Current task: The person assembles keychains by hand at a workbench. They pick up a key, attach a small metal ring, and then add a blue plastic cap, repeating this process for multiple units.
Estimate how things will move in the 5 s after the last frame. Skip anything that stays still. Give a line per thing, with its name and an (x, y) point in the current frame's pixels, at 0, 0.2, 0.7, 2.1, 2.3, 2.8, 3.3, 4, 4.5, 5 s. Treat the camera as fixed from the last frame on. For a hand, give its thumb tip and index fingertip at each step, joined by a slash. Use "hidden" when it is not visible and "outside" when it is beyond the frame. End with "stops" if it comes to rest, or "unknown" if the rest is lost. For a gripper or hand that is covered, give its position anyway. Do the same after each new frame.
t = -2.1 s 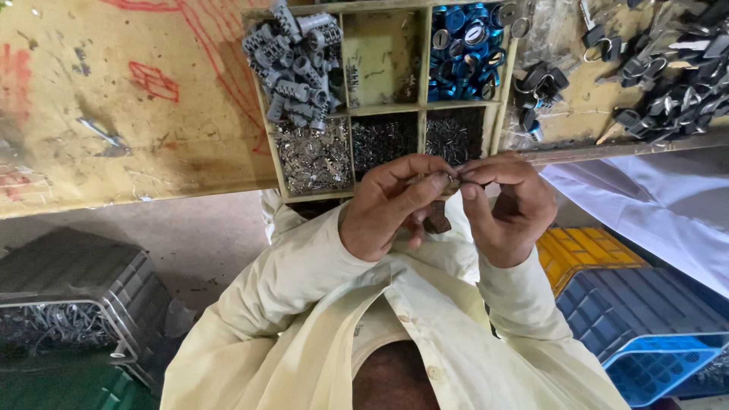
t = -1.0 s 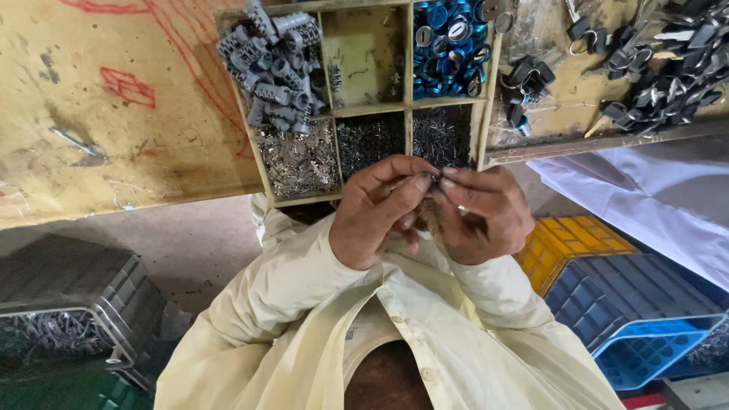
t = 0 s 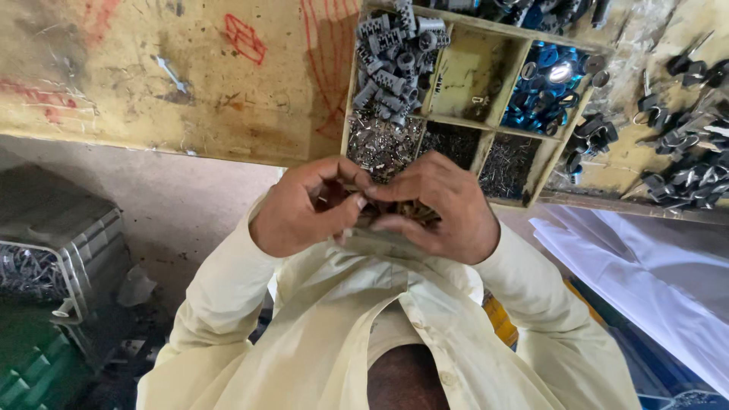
bunch of black-headed keys with lock cylinders: (590, 141) (590, 141) (590, 141) (590, 141) (590, 141) (590, 141) (590, 141) (598, 162) (510, 206) (530, 196)
grey lock cylinder: hidden hidden (453, 205) (439, 206) (456, 209) (469, 209) (450, 233) (496, 223) (490, 231) hidden
blue cap: hidden hidden hidden hidden hidden (469, 200) (458, 237) (510, 230) hidden hidden
small metal lock shutter piece: (364, 196) (366, 166) (441, 206) hidden hidden hidden hidden hidden hidden hidden
left hand: (359, 205)/(364, 195) (358, 175)/(355, 162) (426, 211)/(427, 197) (431, 219)/(445, 196) (441, 230)/(454, 206) (461, 220)/(477, 196) (451, 253)/(462, 227) (494, 238)/(513, 218) (485, 245)/(496, 228) (524, 264)/(538, 250)
right hand: (380, 229)/(381, 192) (404, 134)/(416, 118) (455, 216)/(462, 199) (469, 219)/(470, 211) (539, 105)/(553, 99) (481, 211)/(496, 194) (472, 239)/(479, 222) (612, 197)/(640, 167) (532, 246)/(577, 242) (578, 263)/(622, 246)

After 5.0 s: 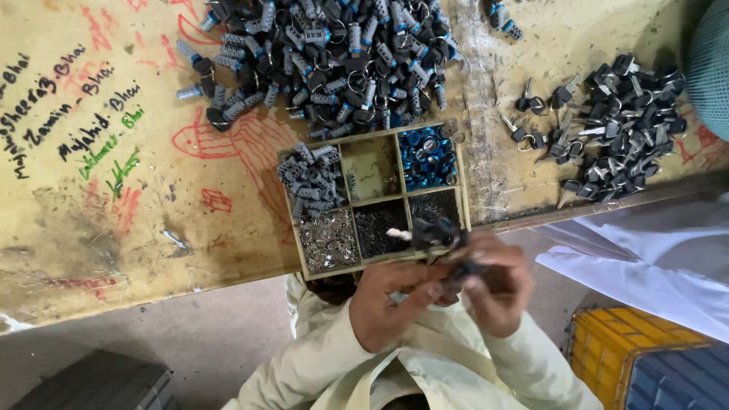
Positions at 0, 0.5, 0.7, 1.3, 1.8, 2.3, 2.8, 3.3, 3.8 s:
bunch of black-headed keys with lock cylinders: (439, 240) (513, 166) stops
small metal lock shutter piece: hidden hidden hidden hidden (351, 259) (378, 266) (377, 275) (386, 269) (383, 267)
left hand: (432, 292)/(446, 278) (337, 260)/(332, 254) (338, 263)/(331, 257) (337, 266)/(337, 254) (345, 271)/(347, 254) (365, 274)/(372, 262) (362, 285)/(367, 276) (369, 277)/(376, 268) (369, 279)/(372, 269)
right hand: (465, 277)/(481, 253) (461, 199)/(466, 186) (385, 242)/(388, 231) (380, 263)/(380, 252) (383, 274)/(387, 261) (393, 271)/(389, 267) (390, 278)/(392, 270) (397, 269)/(396, 267) (395, 274)/(395, 265)

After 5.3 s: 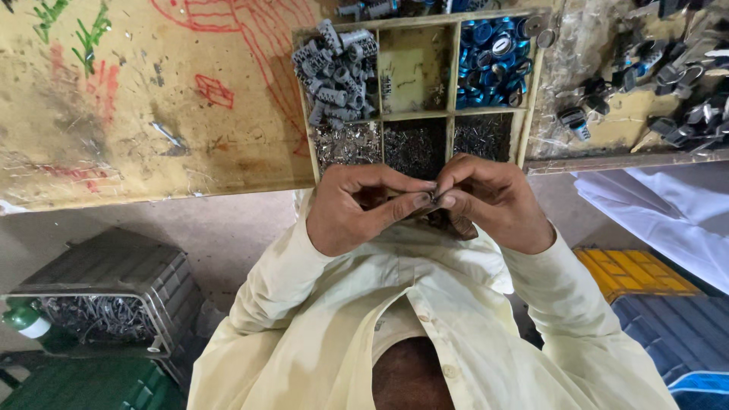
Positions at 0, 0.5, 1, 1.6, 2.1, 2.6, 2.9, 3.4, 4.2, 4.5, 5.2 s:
grey lock cylinder: hidden hidden hidden hidden hidden hidden hidden hidden (312, 106) (422, 182) (403, 195)
small metal lock shutter piece: (434, 195) (430, 206) (429, 204) (449, 208) (468, 189) (451, 185) (403, 206) (338, 207) (292, 178) (377, 193) (394, 196)
left hand: (416, 202)/(425, 189) (413, 212)/(421, 200) (416, 215)/(422, 197) (439, 214)/(444, 199) (452, 190)/(469, 185) (436, 188)/(446, 186) (397, 215)/(397, 206) (338, 218)/(340, 205) (290, 181)/(281, 170) (364, 202)/(362, 190) (395, 208)/(380, 194)
right hand: (447, 199)/(444, 197) (447, 205)/(442, 203) (440, 209)/(452, 192) (491, 168)/(498, 159) (472, 196)/(489, 195) (454, 191)/(473, 184) (424, 218)/(415, 211) (361, 213)/(345, 203) (306, 122)/(286, 109) (432, 179)/(431, 154) (417, 197)/(411, 179)

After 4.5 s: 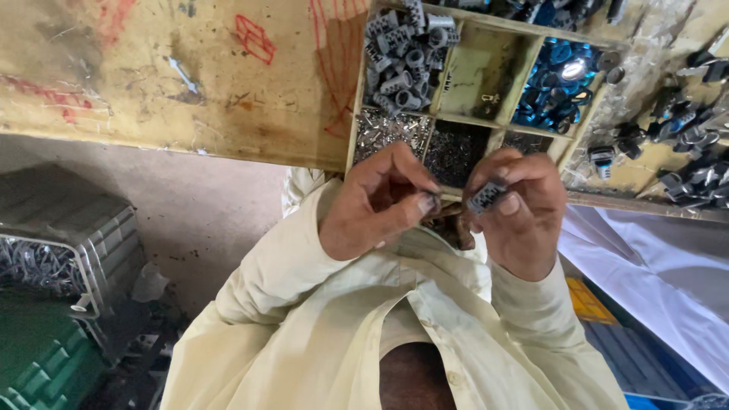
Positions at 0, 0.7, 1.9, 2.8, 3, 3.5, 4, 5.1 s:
bunch of black-headed keys with lock cylinders: (640, 134) (640, 134) (640, 134) (640, 134) (640, 134) (640, 134) (685, 211) (634, 199)
grey lock cylinder: (485, 197) (449, 204) (478, 203) (486, 211) (479, 224) (501, 232) (525, 237) hidden
blue cap: hidden hidden (542, 129) (488, 205) (481, 230) (513, 240) (541, 246) hidden
left hand: (420, 205)/(419, 192) (438, 215)/(427, 198) (463, 224)/(481, 201) (473, 221)/(490, 198) (462, 235)/(485, 198) (499, 251)/(514, 230) (522, 251)/(541, 234) (465, 244)/(481, 216)
right hand: (500, 197)/(501, 172) (459, 208)/(464, 191) (545, 136)/(564, 139) (495, 217)/(505, 203) (487, 233)/(482, 221) (549, 214)/(571, 188) (644, 245)/(691, 230) (681, 251)/(717, 243)

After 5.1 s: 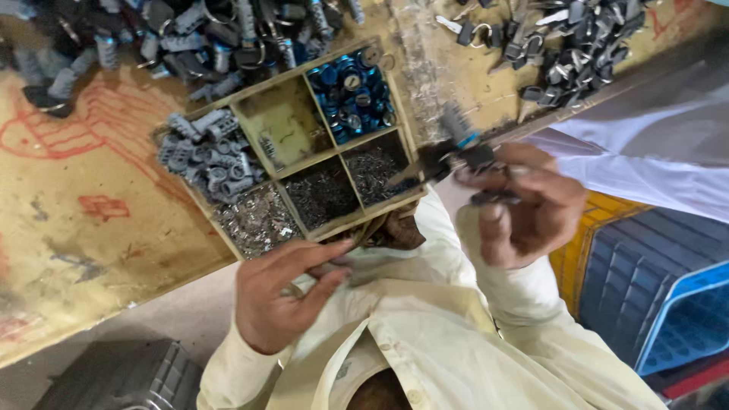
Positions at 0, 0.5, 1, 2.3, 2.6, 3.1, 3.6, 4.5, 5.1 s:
bunch of black-headed keys with lock cylinders: (461, 156) (469, 106) stops
small metal lock shutter piece: hidden hidden (270, 286) (339, 230) (329, 228) (362, 220) (354, 216) (271, 274) (299, 253)
left hand: (344, 273)/(343, 243) (275, 241)/(264, 235) (272, 292)/(267, 277) (327, 242)/(334, 230) (328, 239)/(328, 226) (350, 225)/(368, 216) (342, 223)/(360, 217) (275, 286)/(269, 275) (286, 266)/(282, 256)
right hand: (488, 196)/(508, 176) (335, 214)/(332, 202) (310, 217)/(304, 210) (357, 222)/(378, 210) (382, 186)/(382, 180) (369, 223)/(381, 220) (362, 217)/(372, 213) (286, 282)/(264, 277) (331, 243)/(329, 226)

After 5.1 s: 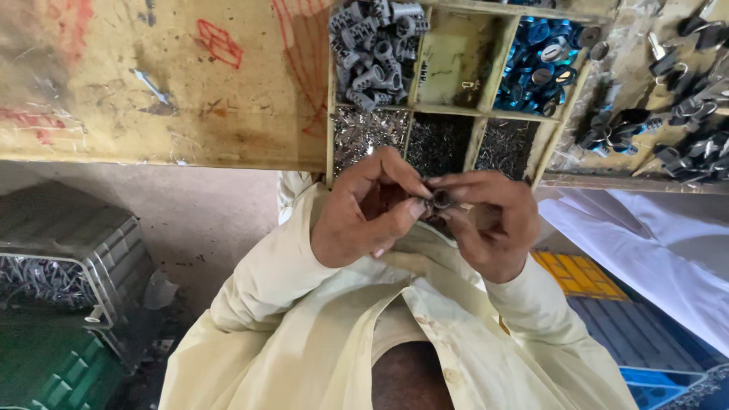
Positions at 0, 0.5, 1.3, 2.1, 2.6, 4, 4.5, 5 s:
bunch of black-headed keys with lock cylinders: (615, 128) (615, 128) (615, 128) (615, 128) (615, 128) (525, 211) (543, 252) (552, 247)
grey lock cylinder: (442, 198) (446, 195) (460, 195) (464, 197) (476, 258) (469, 232) (502, 252) (494, 230)
blue cap: hidden hidden (516, 107) (476, 190) (477, 265) (484, 235) (512, 257) (506, 236)
small metal lock shutter piece: (426, 203) (438, 191) hidden hidden hidden hidden hidden hidden
left hand: (406, 210)/(404, 197) (438, 206)/(422, 188) (449, 216)/(461, 189) (451, 211)/(467, 181) (468, 281)/(490, 250) (477, 248)/(486, 230) (503, 273)/(505, 256) (500, 252)/(503, 239)
right hand: (445, 206)/(465, 189) (462, 196)/(462, 188) (534, 117)/(545, 110) (490, 197)/(494, 194) (485, 268)/(489, 251) (502, 252)/(526, 235) (548, 262)/(539, 243) (543, 262)/(521, 252)

